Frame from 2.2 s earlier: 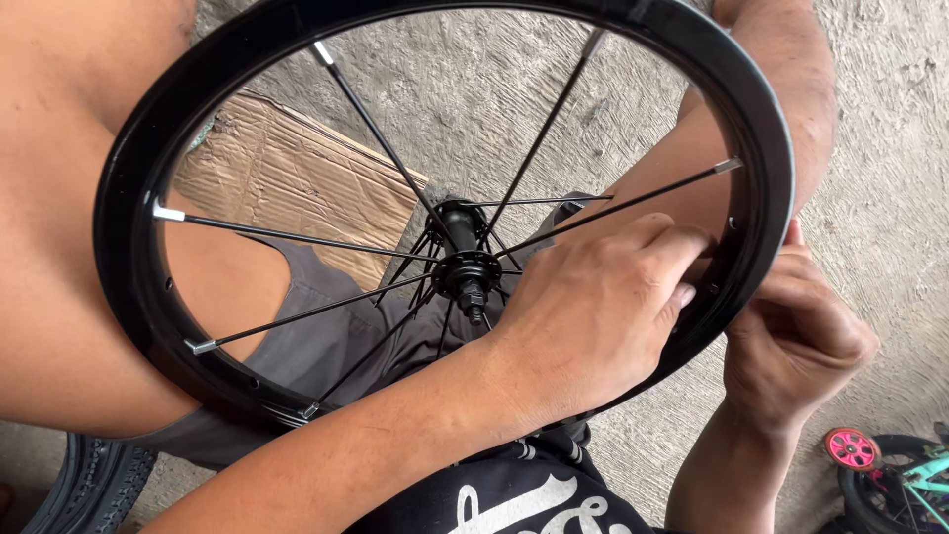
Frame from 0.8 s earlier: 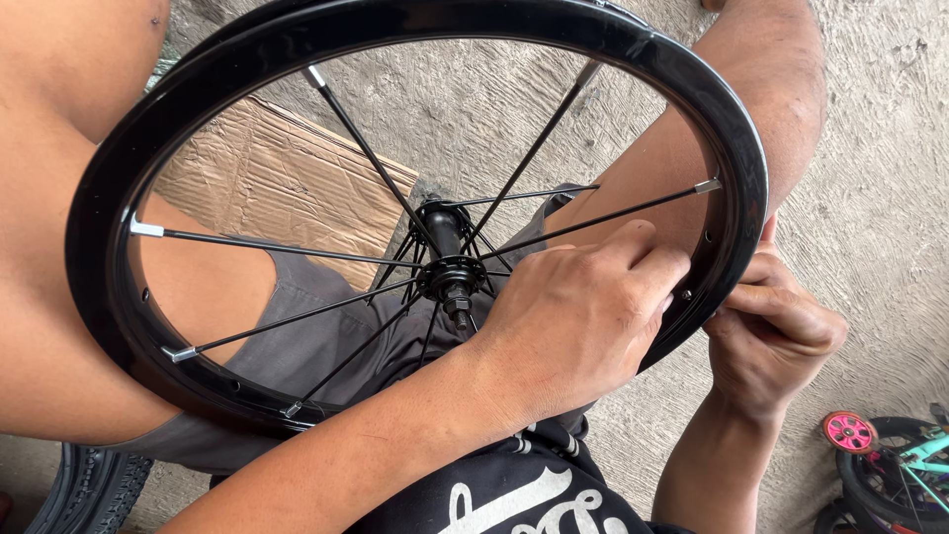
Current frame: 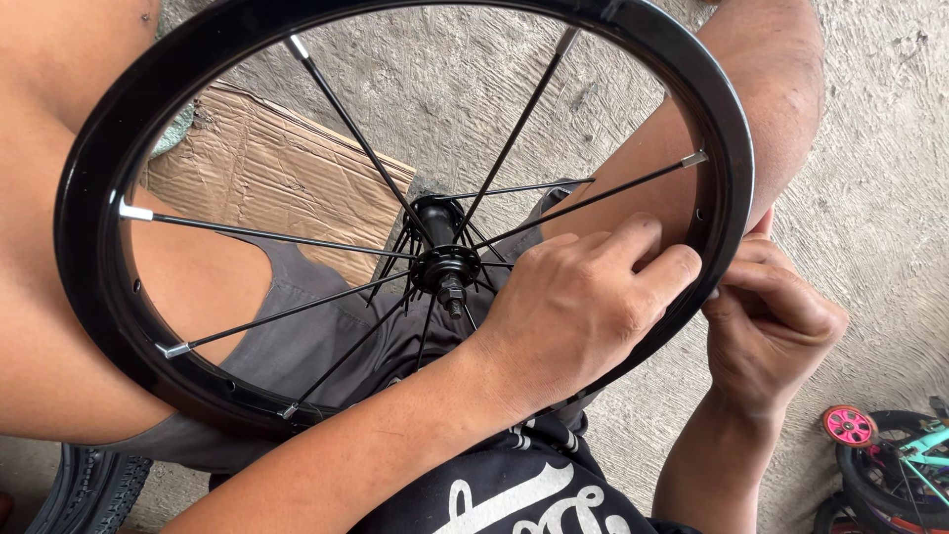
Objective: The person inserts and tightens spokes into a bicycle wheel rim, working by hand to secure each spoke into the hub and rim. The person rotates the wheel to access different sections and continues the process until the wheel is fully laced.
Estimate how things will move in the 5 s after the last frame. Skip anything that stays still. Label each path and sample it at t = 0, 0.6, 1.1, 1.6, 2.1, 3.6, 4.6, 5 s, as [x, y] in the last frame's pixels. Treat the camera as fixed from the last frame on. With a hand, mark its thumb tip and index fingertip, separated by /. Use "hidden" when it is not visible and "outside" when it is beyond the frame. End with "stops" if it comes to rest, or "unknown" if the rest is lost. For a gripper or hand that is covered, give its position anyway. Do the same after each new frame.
left hand: [663, 278]/[664, 265] [673, 280]/[669, 265] [671, 275]/[667, 260] [670, 286]/[666, 271] [674, 285]/[669, 266] [657, 280]/[652, 258] [652, 274]/[642, 260] [658, 276]/[641, 259]
right hand: [701, 278]/[713, 267] [712, 282]/[737, 263] [702, 287]/[741, 274] [705, 278]/[744, 266] [699, 284]/[742, 268] [694, 280]/[732, 263] [683, 275]/[715, 263] [685, 274]/[716, 260]

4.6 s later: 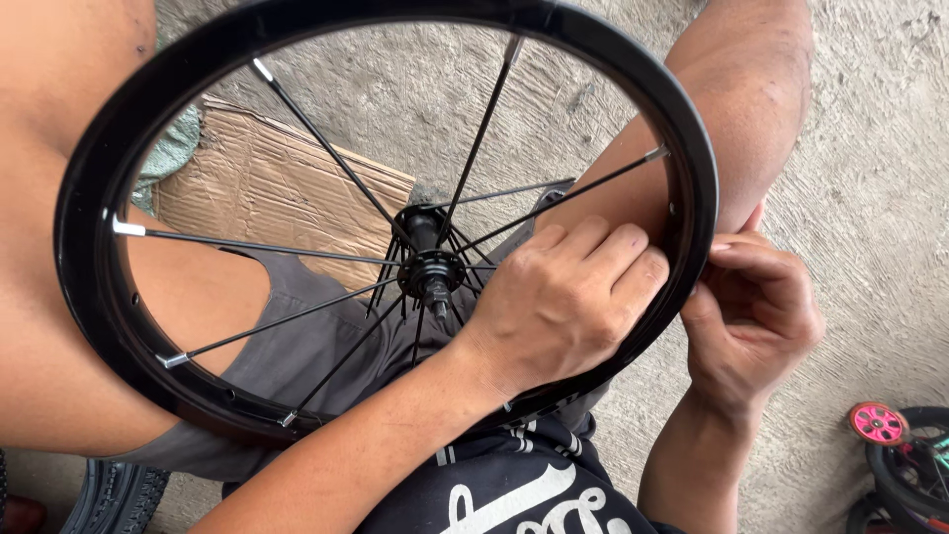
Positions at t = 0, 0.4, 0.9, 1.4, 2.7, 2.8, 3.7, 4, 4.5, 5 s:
small black spoked bicycle wheel: [430, 257] [427, 256] [429, 253] [428, 255] [427, 255] [428, 255] [430, 253] [430, 253] [434, 252] [531, 220]
left hand: [650, 274]/[640, 260] [656, 276]/[639, 260] [655, 276]/[639, 260] [658, 270]/[649, 248] [659, 274]/[642, 250] [655, 276]/[637, 258] [654, 272]/[635, 258] [652, 272]/[633, 261] [682, 311]/[634, 259] [885, 517]/[816, 397]
right hand: [686, 274]/[717, 261] [688, 272]/[718, 257] [689, 266]/[717, 250] [689, 263]/[719, 249] [690, 267]/[718, 251] [689, 264]/[716, 250] [692, 269]/[723, 247] [691, 266]/[718, 253] [696, 271]/[722, 248] [859, 291]/[864, 259]

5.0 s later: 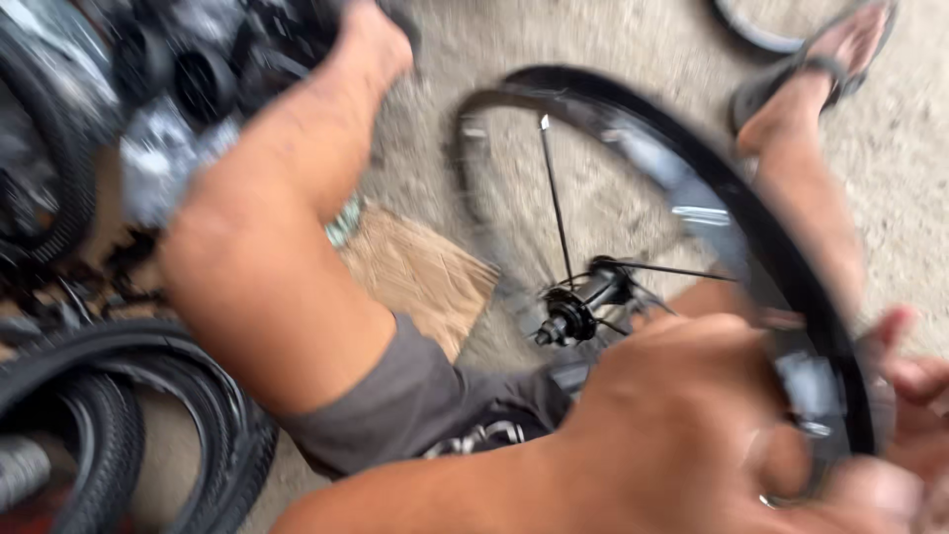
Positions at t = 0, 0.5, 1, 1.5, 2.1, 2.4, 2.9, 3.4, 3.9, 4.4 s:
small black spoked bicycle wheel: [596, 297] [529, 340] [532, 324] [522, 356] [512, 345] [528, 347] [569, 351] [553, 352] [529, 355] [523, 355]
left hand: [854, 477]/[814, 412] [231, 412]/[260, 426] [301, 287]/[364, 253] [382, 324]/[362, 297] [454, 257]/[422, 197] [468, 266]/[449, 229] [491, 247]/[483, 224] [493, 248]/[478, 228] [470, 244]/[455, 227] [461, 244]/[441, 236]
right hand: [900, 389]/[903, 363] [708, 239]/[713, 196] [710, 309]/[694, 271] [667, 340]/[703, 305] [635, 314]/[654, 241] [644, 275]/[646, 228] [687, 277]/[681, 250] [646, 272]/[653, 254] [624, 278]/[634, 249] [616, 278]/[623, 239]

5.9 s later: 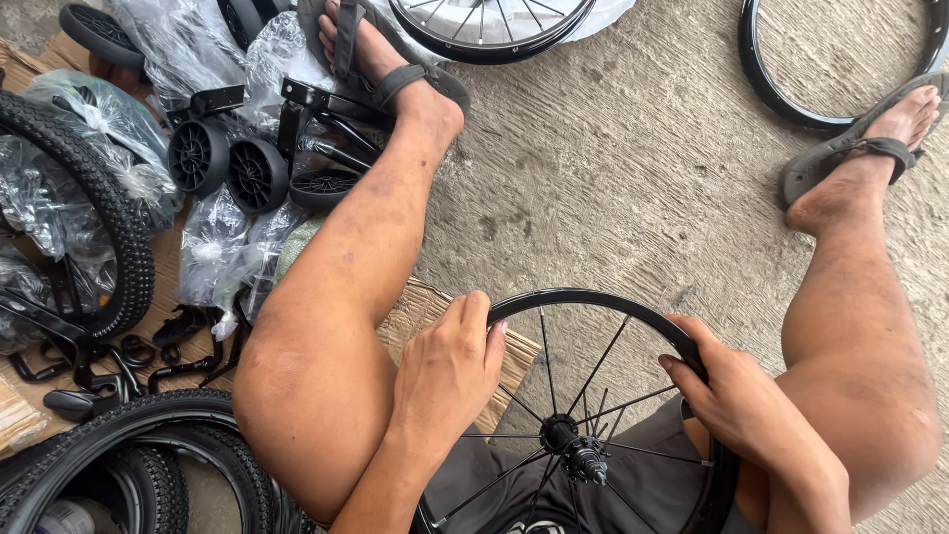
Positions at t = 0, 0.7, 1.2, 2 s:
small black spoked bicycle wheel: [565, 441] [599, 457] [610, 463] [623, 312]
left hand: [502, 324]/[481, 315] [567, 354]/[550, 309] [394, 163]/[354, 140] [524, 201]/[549, 242]
right hand: [659, 359]/[664, 317] [712, 381]/[706, 357] [719, 398]/[719, 374] [695, 242]/[678, 228]

